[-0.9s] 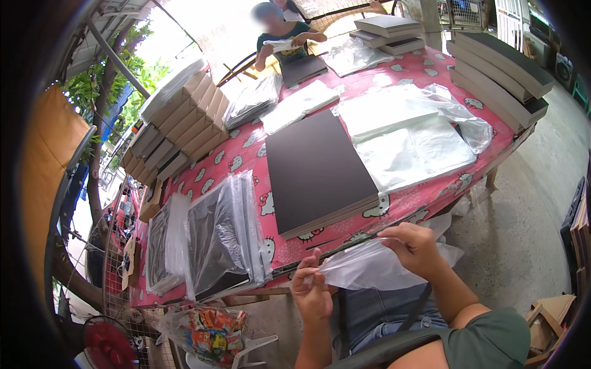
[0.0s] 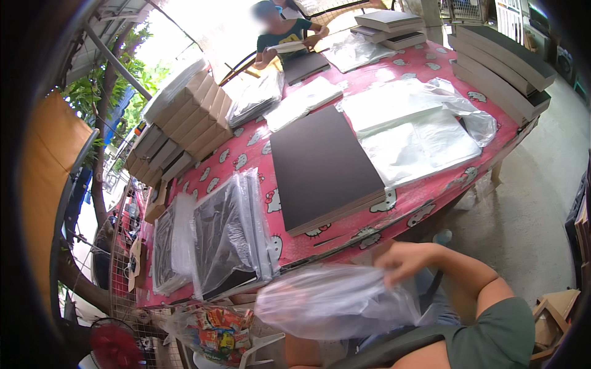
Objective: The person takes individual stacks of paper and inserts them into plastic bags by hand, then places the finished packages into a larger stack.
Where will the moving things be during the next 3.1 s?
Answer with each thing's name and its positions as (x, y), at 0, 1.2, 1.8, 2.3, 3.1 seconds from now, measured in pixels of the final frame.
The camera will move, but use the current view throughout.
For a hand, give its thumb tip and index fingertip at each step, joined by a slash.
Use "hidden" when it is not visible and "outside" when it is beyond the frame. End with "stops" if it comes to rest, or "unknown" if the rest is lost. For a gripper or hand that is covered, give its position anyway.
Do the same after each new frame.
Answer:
clear plastic bag: (332, 301) (354, 284) (341, 210) (369, 288) (213, 140)
black-and-white paper sheet: (323, 166) (323, 166) (323, 166) (322, 232) (239, 126)
left hand: (280, 316)/(293, 306) (316, 294)/(327, 293) (295, 220)/(294, 225) (317, 299)/(313, 299) (220, 175)/(220, 171)
right hand: (399, 269)/(396, 270) (422, 254)/(415, 251) (385, 179)/(387, 176) (426, 254)/(426, 238) (296, 89)/(302, 76)

